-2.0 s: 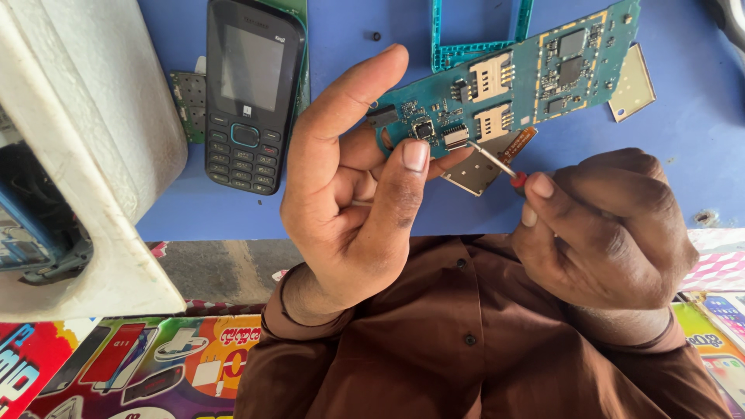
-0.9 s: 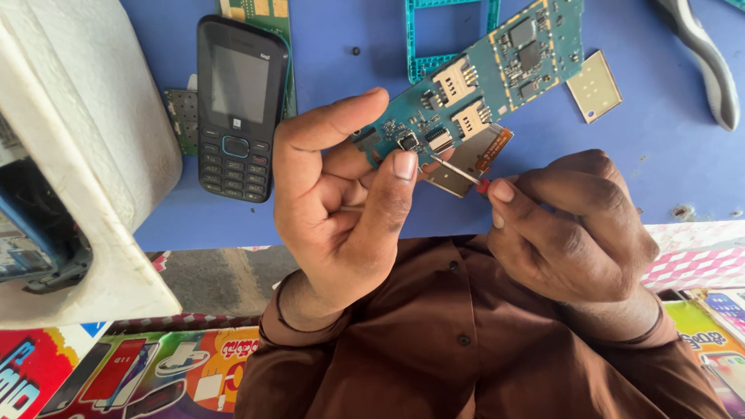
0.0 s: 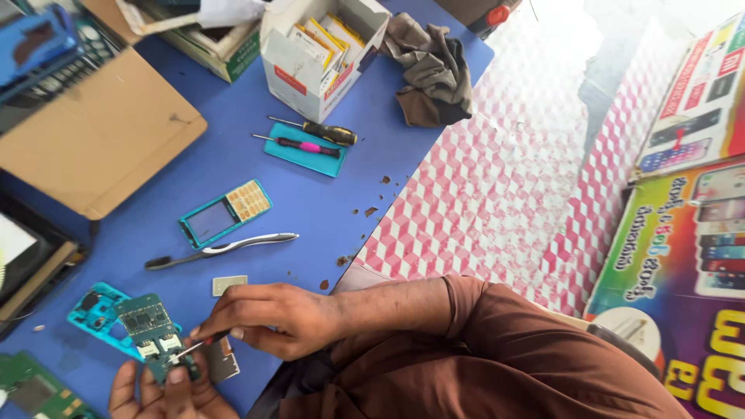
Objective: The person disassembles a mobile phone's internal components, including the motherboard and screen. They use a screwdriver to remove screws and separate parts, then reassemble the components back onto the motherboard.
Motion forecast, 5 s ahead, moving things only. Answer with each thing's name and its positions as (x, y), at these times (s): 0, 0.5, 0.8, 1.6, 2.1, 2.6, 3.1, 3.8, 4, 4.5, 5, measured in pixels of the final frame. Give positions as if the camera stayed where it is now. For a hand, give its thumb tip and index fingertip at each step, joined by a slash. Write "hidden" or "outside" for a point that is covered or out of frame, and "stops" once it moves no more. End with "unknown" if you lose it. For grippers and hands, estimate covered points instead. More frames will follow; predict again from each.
teal phone motherboard: (156, 338) (169, 325) (174, 326) (161, 335) (160, 337) (176, 312) (182, 299) (200, 288) stops
red and black screwdriver: (209, 339) (220, 324) (228, 319) (245, 306) (246, 295) (233, 285) (230, 279) (240, 268) stops
left hand: (176, 369)/(130, 367) (198, 342)/(158, 327) (200, 342)/(174, 327) (184, 345)/(160, 336) (185, 344)/(156, 336) (198, 331)/(175, 324) (197, 318)/(178, 311) (211, 307)/(194, 305) stops
right hand: (238, 341)/(204, 336) (248, 319)/(198, 319) (247, 321)/(200, 330) (243, 337)/(222, 353) (246, 317)/(215, 341) (243, 293)/(222, 301) (235, 282)/(216, 291) (238, 283)/(231, 280) stops

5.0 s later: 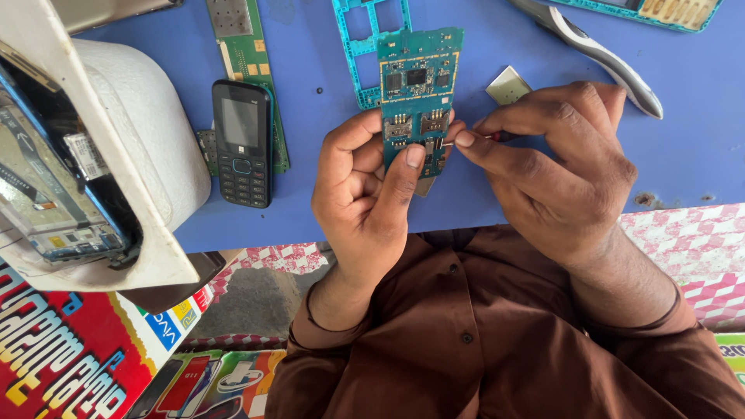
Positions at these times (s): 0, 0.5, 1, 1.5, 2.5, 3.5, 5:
teal phone motherboard: (417, 102) (418, 101) (425, 99) (435, 101) (437, 106) (429, 97) (454, 129)
red and black screwdriver: (497, 136) (495, 136) (500, 138) (504, 139) (506, 138) (523, 148) (511, 210)
left hand: (412, 149)/(390, 120) (415, 148)/(391, 120) (411, 143)/(392, 93) (418, 139)/(394, 85) (416, 133)/(403, 75) (424, 141)/(383, 81) (414, 144)/(435, 115)
right hand: (462, 147)/(467, 146) (465, 144)/(467, 146) (472, 148)/(468, 145) (468, 154)/(464, 151) (471, 153)/(460, 148) (483, 139)/(489, 122) (459, 182)/(471, 176)

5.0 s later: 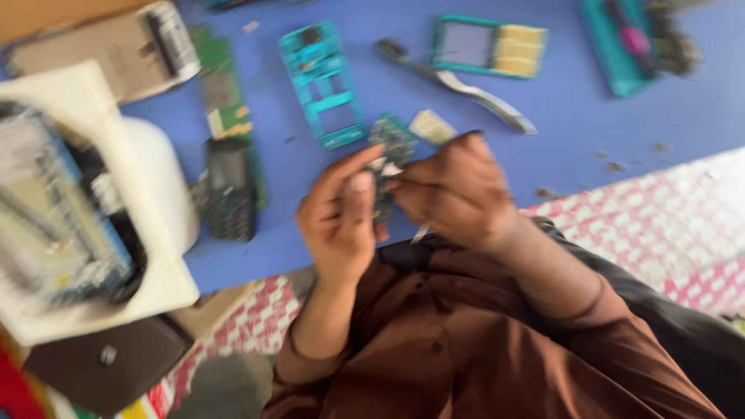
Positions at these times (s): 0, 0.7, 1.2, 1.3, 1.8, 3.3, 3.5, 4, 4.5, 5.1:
teal phone motherboard: (388, 163) (368, 173) (384, 190) (385, 192) (380, 151) (380, 142) (365, 139) (405, 175) (409, 151) (413, 146)
red and black screwdriver: (436, 209) (473, 193) (491, 185) (486, 186) (471, 208) (502, 199) (487, 187) (502, 180) (486, 171) (504, 169)
left hand: (360, 176)/(373, 156) (368, 186)/(374, 165) (379, 180)/(390, 151) (381, 182)/(392, 154) (358, 184)/(369, 158) (353, 183)/(359, 150) (355, 178)/(349, 140) (364, 171)/(382, 142) (383, 172)/(387, 131) (422, 186)/(384, 121)
right hand: (398, 199)/(402, 189) (413, 188)/(419, 195) (467, 175)/(459, 163) (463, 178)/(456, 166) (447, 190)/(456, 177) (488, 192)/(448, 167) (460, 177)/(438, 146) (439, 204)/(452, 144) (449, 169)/(446, 156) (429, 150)/(450, 145)

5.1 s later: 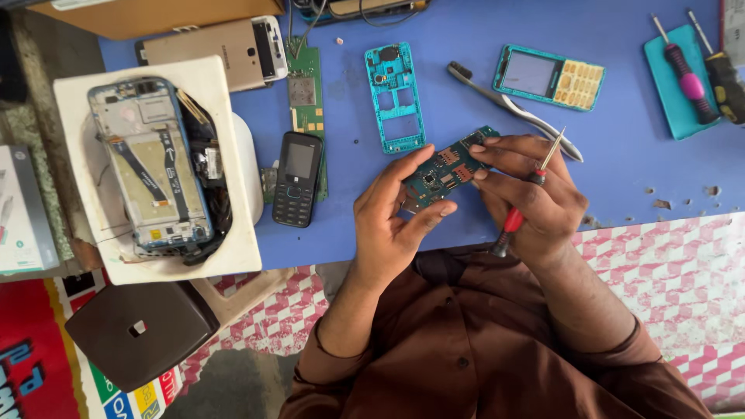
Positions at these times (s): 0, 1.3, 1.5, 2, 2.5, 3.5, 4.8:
teal phone motherboard: (449, 170) (435, 164) (437, 169) (434, 179) stops
red and black screwdriver: (526, 198) (499, 216) (503, 223) (503, 233) (499, 231) stops
left hand: (453, 206)/(428, 147) (426, 177)/(400, 129) (426, 182)/(404, 132) (424, 192)/(405, 138) unknown
right hand: (462, 176)/(482, 172) (455, 200)/(464, 189) (459, 211)/(463, 199) (456, 218)/(462, 207) stops

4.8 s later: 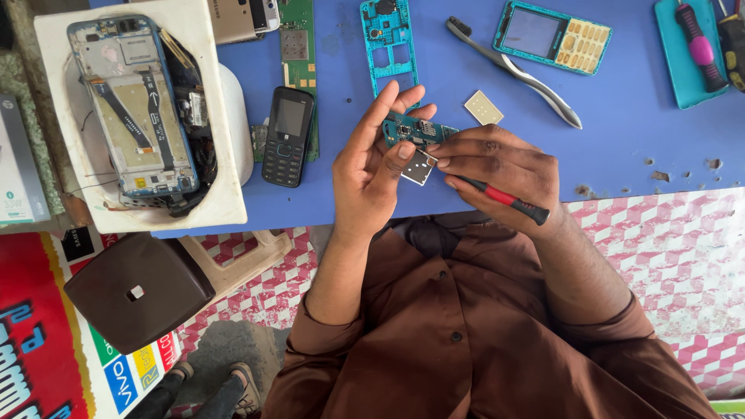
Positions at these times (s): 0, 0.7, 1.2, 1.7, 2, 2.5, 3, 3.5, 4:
red and black screwdriver: (484, 189) (487, 190) (490, 193) (488, 184) (484, 179) (489, 181) stops

